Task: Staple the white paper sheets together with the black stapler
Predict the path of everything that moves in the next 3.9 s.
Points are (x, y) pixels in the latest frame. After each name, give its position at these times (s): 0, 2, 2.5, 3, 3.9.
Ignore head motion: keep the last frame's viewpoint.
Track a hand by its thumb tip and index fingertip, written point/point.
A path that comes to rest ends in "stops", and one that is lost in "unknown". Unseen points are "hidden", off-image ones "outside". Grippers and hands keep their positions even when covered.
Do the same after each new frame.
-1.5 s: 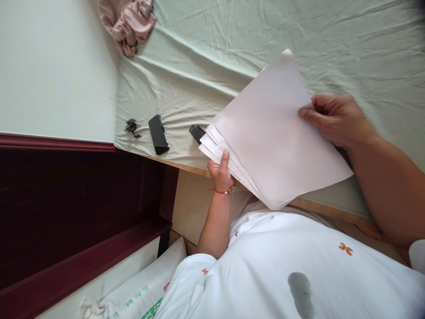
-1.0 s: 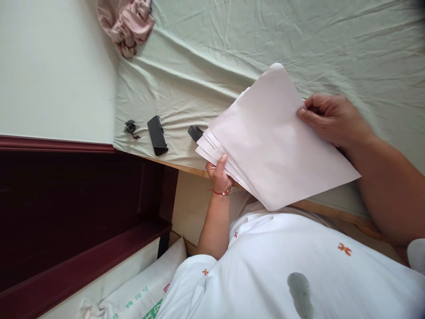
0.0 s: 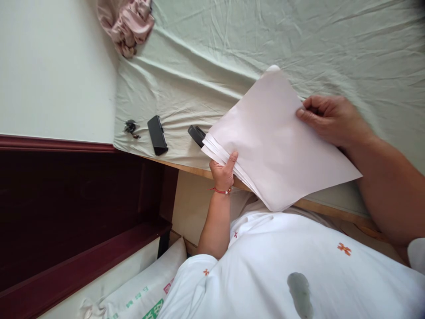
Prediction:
stack of white paper sheets: (276, 144) (290, 130) (281, 131) (269, 113) (286, 163)
right hand: (292, 115)/(298, 120) (296, 143)/(304, 127) (291, 150)/(295, 126) (285, 145)/(287, 126) (293, 148)/(293, 135)

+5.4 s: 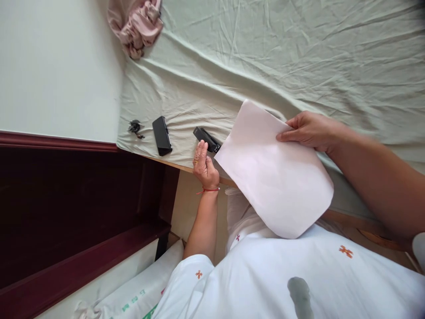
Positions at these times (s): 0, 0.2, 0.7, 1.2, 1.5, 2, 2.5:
stack of white paper sheets: (274, 170) (272, 163) (275, 164) (275, 164) (280, 152) (277, 143) (279, 147)
left hand: (205, 157)/(207, 142) (206, 156)/(208, 143) (209, 154)/(211, 145) (208, 157)/(210, 143) (203, 157)/(200, 146) (237, 150)/(237, 151) (231, 149)/(232, 154)
right hand: (270, 142)/(276, 142) (271, 138)/(276, 138) (274, 138)/(277, 138) (272, 141)/(278, 140) (287, 136)/(291, 135) (290, 134)/(290, 132) (291, 132)/(291, 126)

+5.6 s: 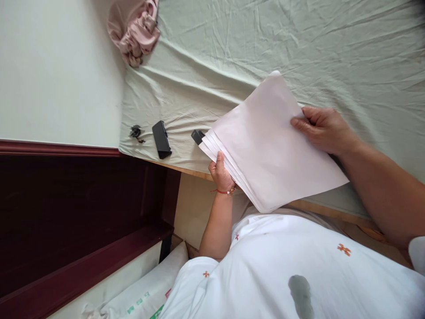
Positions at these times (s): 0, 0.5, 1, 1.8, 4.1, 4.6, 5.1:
stack of white paper sheets: (272, 148) (272, 149) (270, 150) (230, 126) (260, 157) (266, 147) (261, 130)
left hand: (220, 149)/(223, 151) (224, 149)/(224, 148) (228, 149)/(226, 149) (190, 148)/(190, 142) unknown

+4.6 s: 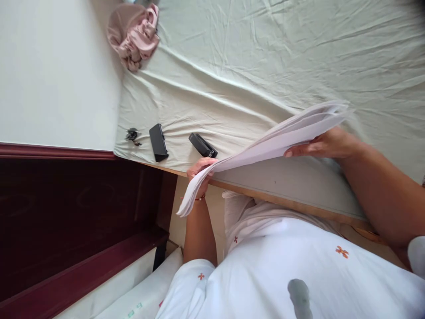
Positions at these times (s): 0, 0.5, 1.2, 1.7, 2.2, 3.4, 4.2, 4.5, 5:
stack of white paper sheets: (262, 149) (258, 133) (245, 138) (256, 155) (278, 169) (269, 162) (268, 160) (269, 159) (268, 151)
right hand: (284, 160)/(282, 146) (278, 146)/(277, 145) (279, 135)/(275, 130) (313, 124)/(312, 93) (278, 147)/(291, 152) (264, 137)/(274, 143) (263, 136)/(268, 137) (263, 133)/(275, 140) (270, 129)/(284, 137)

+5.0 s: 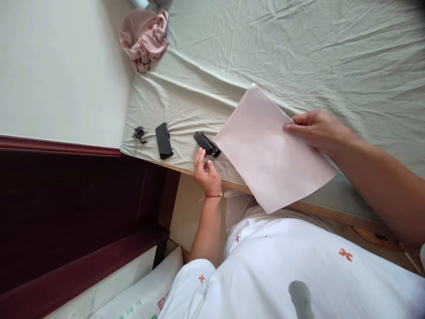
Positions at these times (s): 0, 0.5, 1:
stack of white paper sheets: (271, 151) (267, 142) (269, 150)
left hand: (208, 161)/(206, 150) (212, 161)/(231, 158) (228, 156)/(231, 160)
right hand: (273, 128)/(287, 137) (285, 131)/(298, 140) (283, 135)/(295, 135)

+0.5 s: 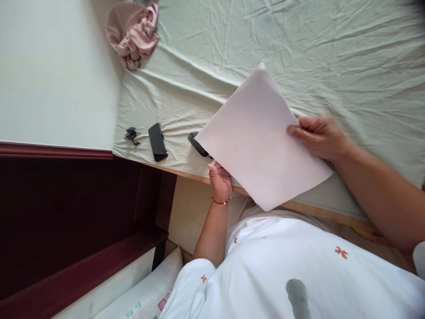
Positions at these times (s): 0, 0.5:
left hand: (208, 164)/(227, 160) (224, 158)/(228, 161)

